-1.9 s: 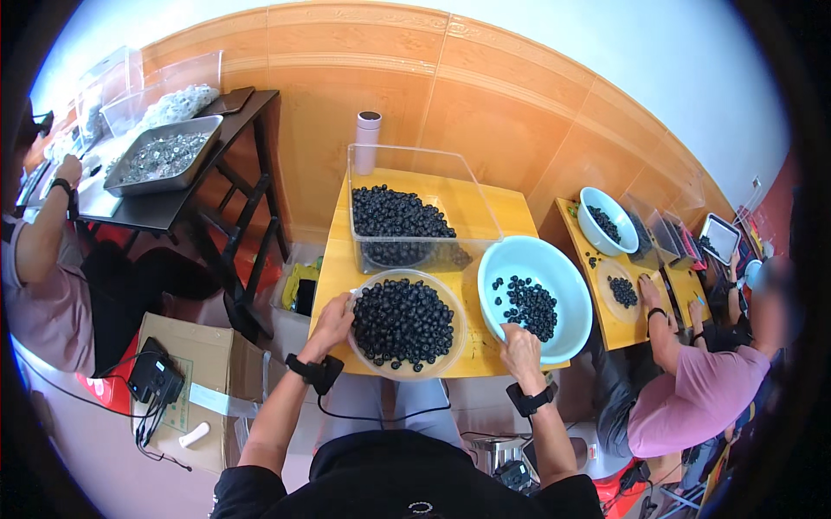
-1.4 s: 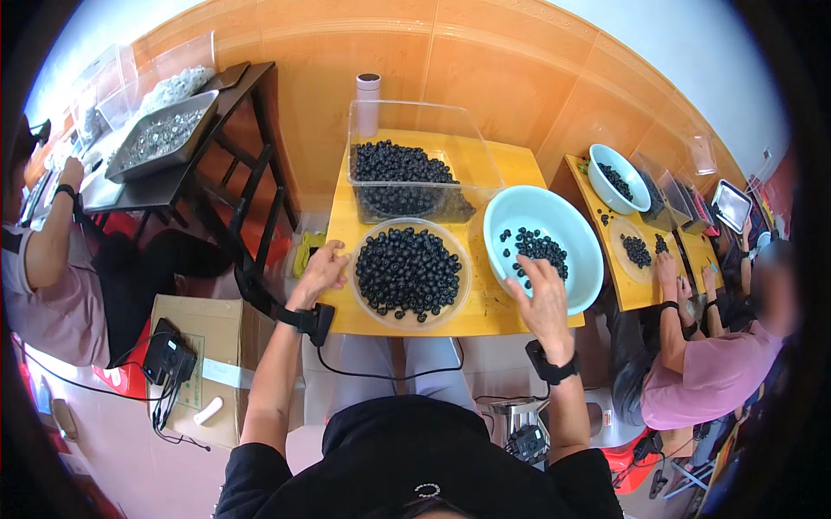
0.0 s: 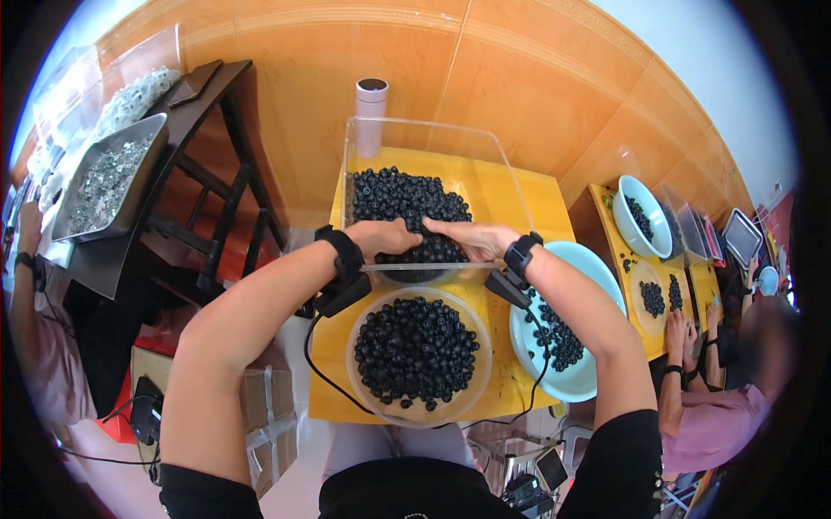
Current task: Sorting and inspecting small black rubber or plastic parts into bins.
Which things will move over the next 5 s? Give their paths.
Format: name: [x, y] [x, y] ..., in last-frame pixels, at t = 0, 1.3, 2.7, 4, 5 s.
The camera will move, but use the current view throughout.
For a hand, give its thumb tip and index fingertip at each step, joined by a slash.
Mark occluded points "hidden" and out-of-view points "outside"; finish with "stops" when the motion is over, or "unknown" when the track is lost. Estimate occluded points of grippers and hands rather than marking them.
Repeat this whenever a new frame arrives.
handful of small black parts: [431, 244] [453, 250] hidden hidden hidden
handful of small black parts: hidden hidden hidden [423, 227] [430, 337]
left hand: [423, 239]/[401, 232] [445, 209]/[448, 222] [391, 229]/[393, 214] [415, 189]/[424, 215] [427, 300]/[429, 309]
right hand: [425, 222]/[418, 246] [446, 205]/[435, 231] [418, 237]/[427, 232] [416, 190]/[407, 214] [430, 292]/[417, 306]

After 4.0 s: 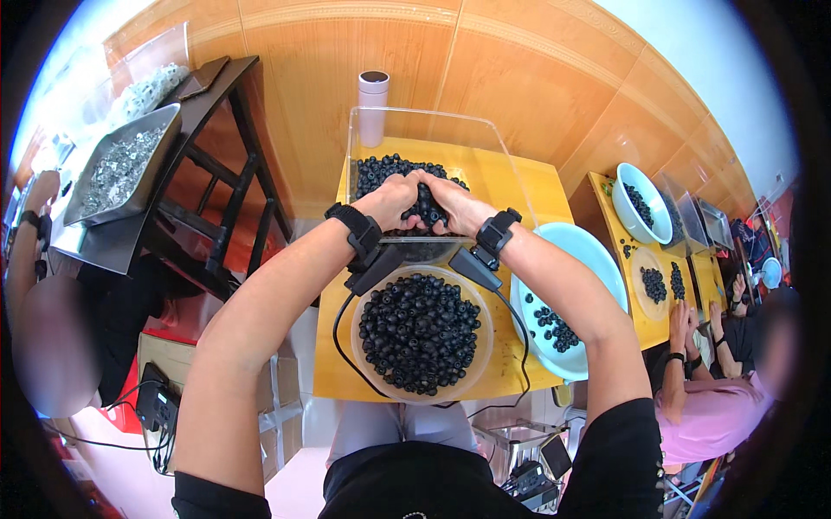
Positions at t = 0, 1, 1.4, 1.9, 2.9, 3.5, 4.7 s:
small blue-handled knife: [575, 382] [575, 382] [575, 382] [575, 382] [595, 368] [584, 395] [566, 402]
handful of small black parts: [425, 206] [432, 314] hidden hidden hidden hidden hidden
left hand: [417, 170]/[425, 196] [429, 276]/[431, 287] [411, 331]/[417, 307] [340, 337]/[333, 311] [347, 336]/[342, 314] [356, 242]/[351, 202] [310, 306]/[303, 285]
right hand: [417, 172]/[409, 194] [432, 268]/[419, 283] [430, 304]/[415, 291] [498, 358]/[493, 350] [586, 367]/[592, 360] [572, 389]/[580, 373] [556, 400]/[559, 382]

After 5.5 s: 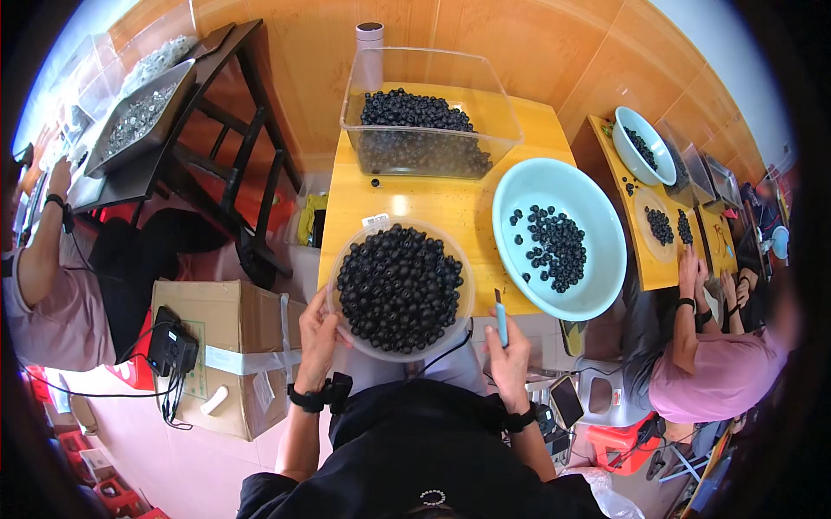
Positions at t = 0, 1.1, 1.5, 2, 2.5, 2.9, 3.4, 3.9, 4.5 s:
round translucent bowl of black parts: [401, 289] [418, 315] [379, 279] [415, 245] stops
small blue-handled knife: [501, 320] [487, 333] [443, 286] [501, 315] [495, 316] [500, 315] [449, 299] [453, 313] [449, 323]
small black rubber part: hidden hidden hidden hidden hidden [415, 245] [419, 288] [435, 295] [436, 300]
left hand: [336, 316]/[334, 282] [357, 340]/[351, 300] [319, 304]/[315, 268] [364, 269]/[355, 238] [421, 248]/[424, 228] [422, 251]/[416, 238] [414, 297]/[420, 275] [423, 295]/[434, 281] [424, 301]/[428, 291]
right hand: [486, 330]/[492, 314] [472, 349]/[474, 325] [427, 305]/[434, 286] [485, 319]/[488, 303] [484, 319]/[482, 308] [496, 316]/[500, 298] [464, 311]/[461, 291] [465, 321]/[461, 302] [462, 328]/[460, 308]

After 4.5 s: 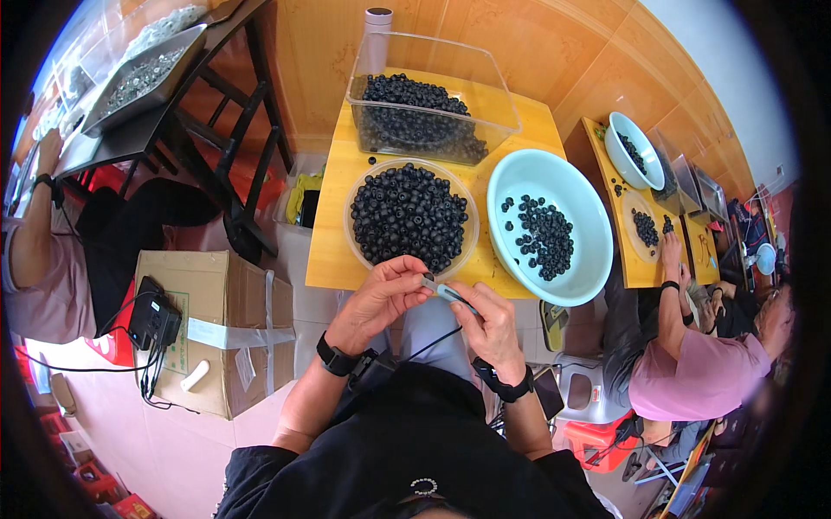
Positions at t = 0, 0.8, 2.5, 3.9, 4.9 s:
small blue-handled knife: [447, 293] [459, 293] [451, 296] [451, 298] [472, 282]
small black rubber part: [428, 276] [424, 283] [436, 282] [434, 287] [432, 307]
left hand: [417, 276]/[421, 267] [413, 280]/[416, 276] [427, 282]/[429, 276] [424, 286]/[428, 279] [426, 299]/[426, 294]
right hand: [454, 306]/[453, 286] [464, 304]/[462, 290] [456, 307]/[457, 282] [456, 310]/[457, 284] [473, 290]/[474, 269]

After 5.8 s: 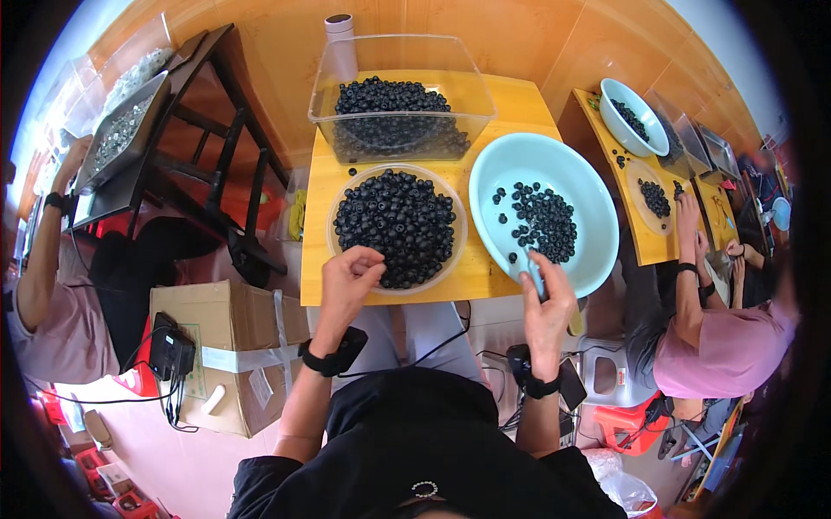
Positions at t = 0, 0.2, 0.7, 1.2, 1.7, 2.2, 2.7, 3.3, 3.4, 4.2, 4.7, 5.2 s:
small blue-handled knife: [536, 278] [512, 292] [490, 299] [490, 301] [492, 302] [481, 299] [473, 292] [448, 316] [449, 315] [469, 286] [448, 313] [444, 319]
small black rubber part: hidden hidden hidden hidden hidden [425, 270] [427, 283] [431, 295] [430, 298] [422, 316] [423, 307] [428, 323]
left hand: [384, 268]/[381, 260] [423, 258]/[417, 243] [430, 248]/[430, 243] [437, 252]/[440, 250] [437, 251]/[440, 248] [411, 266]/[421, 258] [418, 282]/[427, 269] [417, 291]/[424, 283] [416, 295]/[424, 286] [409, 314]/[417, 305] [411, 306]/[415, 293] [417, 324]/[415, 312]
right hand: [527, 276]/[536, 257] [503, 289]/[508, 274] [485, 300]/[485, 289] [487, 302]/[486, 292] [489, 303]/[488, 294] [475, 301]/[475, 289] [470, 299]/[470, 288] [450, 323]/[451, 304] [450, 323]/[451, 304] [465, 293]/[467, 282] [433, 320]/[438, 299] [424, 328]/[424, 319]

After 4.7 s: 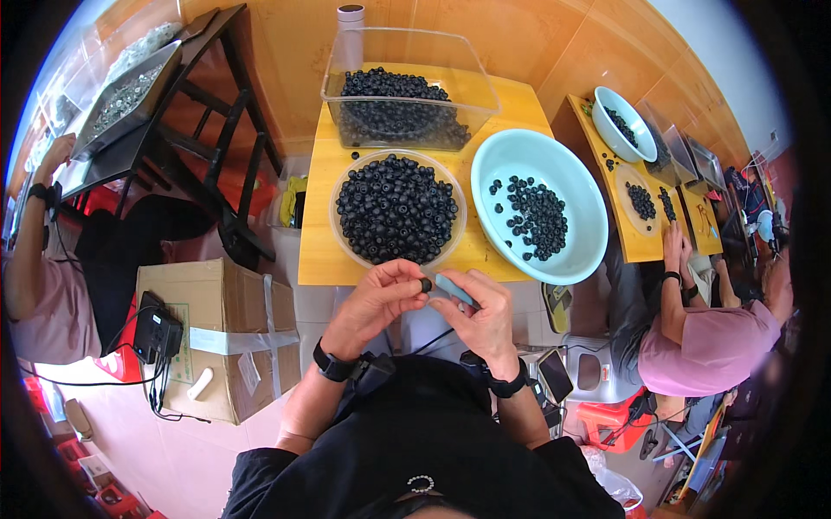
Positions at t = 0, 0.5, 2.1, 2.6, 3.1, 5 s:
small blue-handled knife: [452, 289] [447, 297] [473, 259] [442, 257] [436, 262] [496, 271]
small black rubber part: [426, 284] [430, 300] [413, 232] [424, 244] [421, 250] hidden
left hand: [414, 283]/[418, 271] [420, 301]/[417, 290] [405, 234]/[411, 222] [412, 244]/[415, 235] [409, 251]/[413, 243] [400, 242]/[403, 227]
right hand: [437, 297]/[442, 276] [427, 305]/[427, 297] [474, 265]/[472, 253] [443, 264]/[443, 249] [440, 269]/[441, 253] [496, 268]/[500, 254]

